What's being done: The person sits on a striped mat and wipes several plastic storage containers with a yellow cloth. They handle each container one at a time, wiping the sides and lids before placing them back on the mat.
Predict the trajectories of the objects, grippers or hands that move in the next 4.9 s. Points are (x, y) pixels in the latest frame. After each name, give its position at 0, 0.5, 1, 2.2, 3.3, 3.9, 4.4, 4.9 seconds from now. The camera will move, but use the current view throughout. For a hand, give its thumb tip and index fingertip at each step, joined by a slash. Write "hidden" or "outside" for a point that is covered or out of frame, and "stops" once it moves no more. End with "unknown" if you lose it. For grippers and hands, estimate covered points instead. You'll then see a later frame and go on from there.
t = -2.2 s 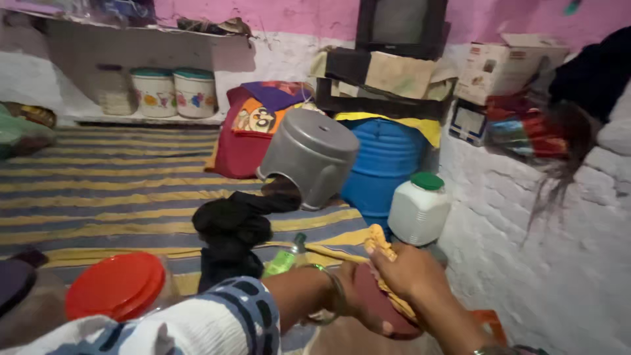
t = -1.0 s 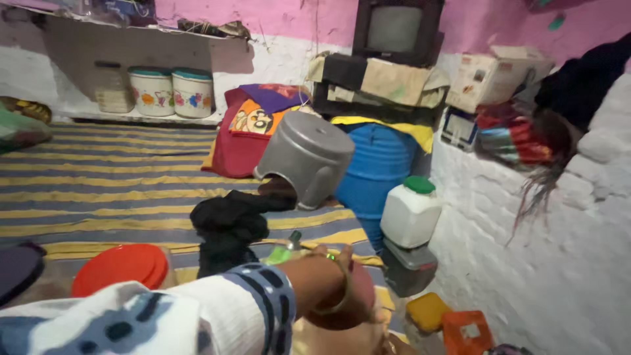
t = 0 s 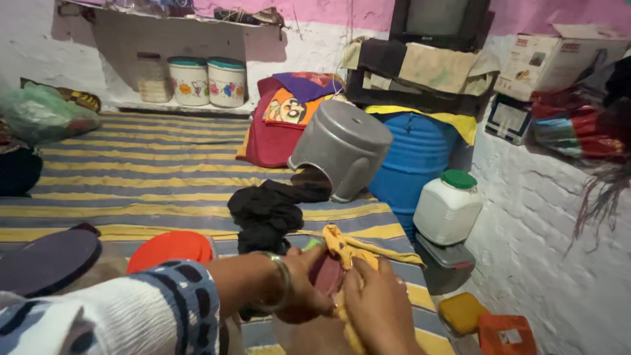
yellow cloth: (347, 258) (347, 267) (370, 311) (355, 305) (412, 340) (346, 305) (368, 341) (331, 273)
clear flour jar with maroon lid: (320, 316) (313, 324) (335, 327) (319, 324) (361, 336) (320, 324) (328, 338) (309, 330)
left hand: (334, 315)/(326, 243) (316, 336)/(320, 247) outside/(337, 261) (329, 277)/(299, 246) outside/(391, 273) (338, 266)/(327, 256) (333, 288)/(327, 269) (312, 279)/(302, 252)
right hand: (353, 275)/(358, 261) (342, 303)/(350, 281) (355, 271)/(346, 280) (340, 338)/(356, 319) (411, 324)/(403, 322) (329, 340)/(351, 314) (360, 298)/(355, 300) (327, 292)/(336, 273)

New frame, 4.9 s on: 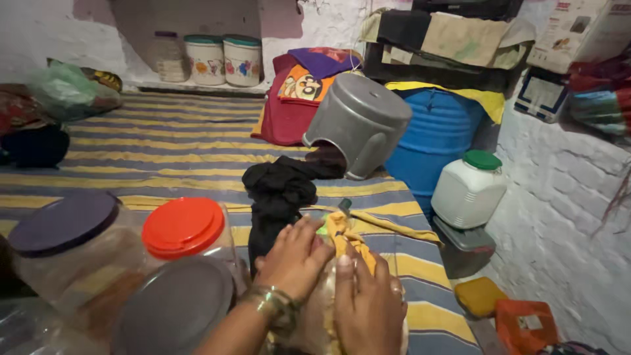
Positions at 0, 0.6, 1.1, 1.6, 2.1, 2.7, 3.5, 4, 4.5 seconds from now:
yellow cloth: (347, 245) (369, 321) (391, 325) (370, 254) (383, 296) (397, 350) outside outside (410, 325)
clear flour jar with maroon lid: (323, 301) (333, 302) (341, 306) (334, 296) (347, 307) (348, 319) (346, 315) (393, 314) (376, 315)
left hand: (327, 250)/(316, 224) (337, 242)/(334, 221) (341, 262)/(338, 236) (339, 246)/(333, 222) (342, 272)/(332, 222) (350, 273)/(327, 229) (338, 263)/(330, 224) (374, 302)/(381, 238) (382, 256)/(365, 234)
right hand: (342, 263)/(352, 245) (368, 268)/(366, 260) (374, 268)/(373, 272) (363, 274)/(362, 252) (353, 244)/(338, 247) (392, 293)/(391, 291) (404, 311)/(397, 300) (443, 338)/(441, 317) (419, 302)/(419, 273)

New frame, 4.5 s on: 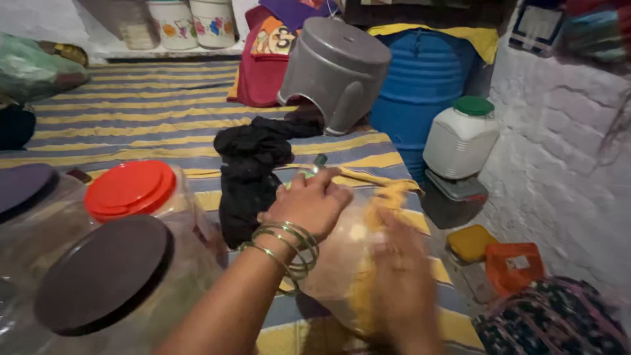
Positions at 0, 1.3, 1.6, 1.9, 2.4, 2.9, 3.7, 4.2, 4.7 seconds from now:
yellow cloth: (369, 261) (390, 246) (351, 200) (360, 252) (368, 280) (414, 300) (376, 239) (388, 268) (369, 265)
clear flour jar with maroon lid: (340, 256) (354, 276) (342, 276) (346, 281) (334, 268) (336, 274) (334, 260) stops
left hand: (343, 196)/(330, 177) (355, 234)/(328, 182) (341, 214)/(325, 183) (354, 227)/(331, 184) (333, 207)/(297, 182) (312, 220)/(293, 194) (369, 190)/(335, 168) (342, 220)/(330, 188) (348, 202)/(331, 183)
right hand: (378, 238)/(380, 210) (341, 194)/(335, 199) (346, 220)/(350, 200) (355, 222)/(353, 201) (364, 232)/(369, 220) (389, 251)/(386, 250) (363, 243)/(374, 213) (366, 209)/(361, 217) (367, 200)/(367, 201)

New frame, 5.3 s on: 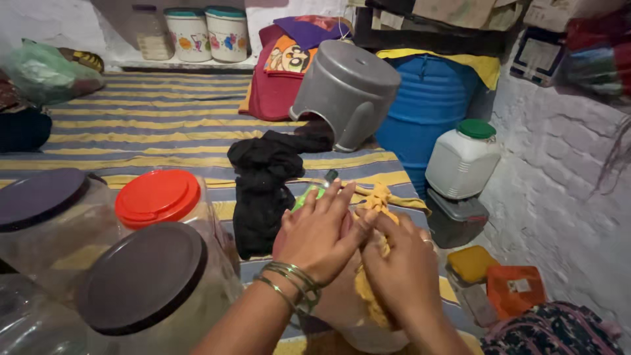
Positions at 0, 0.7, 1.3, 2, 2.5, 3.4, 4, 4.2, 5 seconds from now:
yellow cloth: (369, 266) (414, 301) (441, 256) (207, 245) (201, 226) (308, 168) (122, 158) (140, 185) (146, 201)
clear flour jar with maroon lid: (340, 286) (370, 274) (390, 251) (405, 228) stops
clear jar with dark brown lid: (158, 301) (158, 301) (158, 301) (145, 285) (162, 271) (256, 210) stops
clear jar with bright red lid: (168, 211) (168, 211) (168, 211) (168, 211) (168, 211) (168, 211) (153, 218) (160, 227) (127, 251)
left hand: (372, 222)/(349, 184) (400, 220)/(367, 204) (370, 272)/(376, 230) (136, 288)/(167, 179) (137, 313)/(174, 208) (246, 242)/(259, 171) (146, 224)/(157, 179) (131, 236)/(150, 211) (126, 249)/(124, 187)
right hand: (371, 239)/(367, 218) (415, 256)/(413, 257) (444, 211)/(434, 205) (172, 198)/(185, 187) (188, 223)/(196, 208) (291, 184)/(297, 169) (100, 157)/(113, 120) (94, 180)/(120, 151) (144, 261)/(134, 171)

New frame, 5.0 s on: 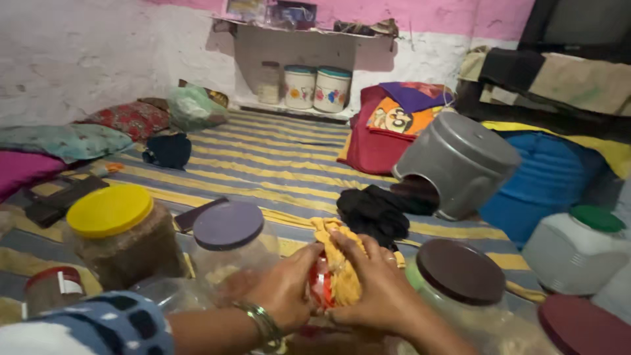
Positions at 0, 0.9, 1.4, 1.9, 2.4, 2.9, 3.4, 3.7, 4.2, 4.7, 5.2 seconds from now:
yellow cloth: (341, 261) (331, 270) (321, 260) (316, 282) (351, 289) (327, 265) (319, 294) (353, 306) (325, 317) (292, 308) (333, 345)
clear jar with bright red lid: (327, 306) (325, 339) (316, 326) (318, 327) outside (318, 328) (314, 334) (315, 327) (305, 343) (263, 339) (273, 338)
left hand: (319, 301)/(324, 245) (338, 338)/(335, 268) (321, 346)/(304, 267) (323, 344)/(304, 264) (304, 345)/(312, 312) (324, 346)/(301, 262) (315, 349)/(294, 276) outside/(285, 278) outside/(296, 270) outside/(251, 264) (276, 345)/(253, 278)
right hand: (335, 317)/(334, 232) (315, 279)/(326, 255) (309, 274)/(320, 258) (309, 257)/(316, 250) (270, 292)/(279, 266) (311, 266)/(321, 251) (310, 273)/(316, 254) (329, 256)/(332, 256) (314, 271)/(318, 262) (293, 307)/(303, 286) (335, 331)/(336, 327)

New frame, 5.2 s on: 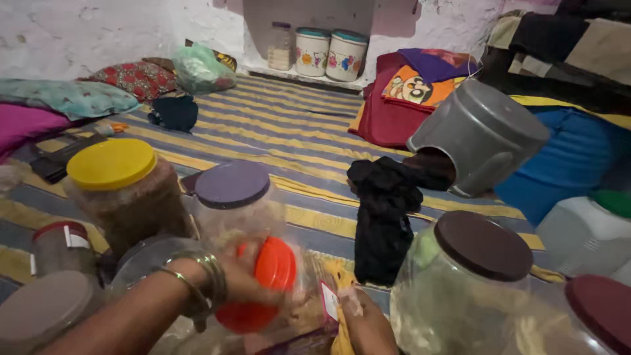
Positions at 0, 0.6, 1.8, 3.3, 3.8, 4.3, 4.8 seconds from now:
yellow cloth: (341, 311) (348, 293) (315, 252) (330, 288) (379, 306) (323, 279) (332, 294)
clear jar with bright red lid: (281, 301) (307, 304) (291, 303) (293, 304) (334, 288) (297, 292) (297, 298)
left hand: (285, 308)/(260, 241) (298, 335)/(318, 237) (306, 263)/(288, 245) (300, 257)/(276, 237) (336, 289)/(320, 215) (309, 242)/(301, 216) (308, 253)/(306, 222)
right hand: (344, 297)/(344, 293) (346, 250)/(342, 248) (306, 280)/(310, 255) (326, 282)/(329, 261) (378, 299)/(374, 291) (329, 264)/(329, 258) (334, 272)/(334, 266)

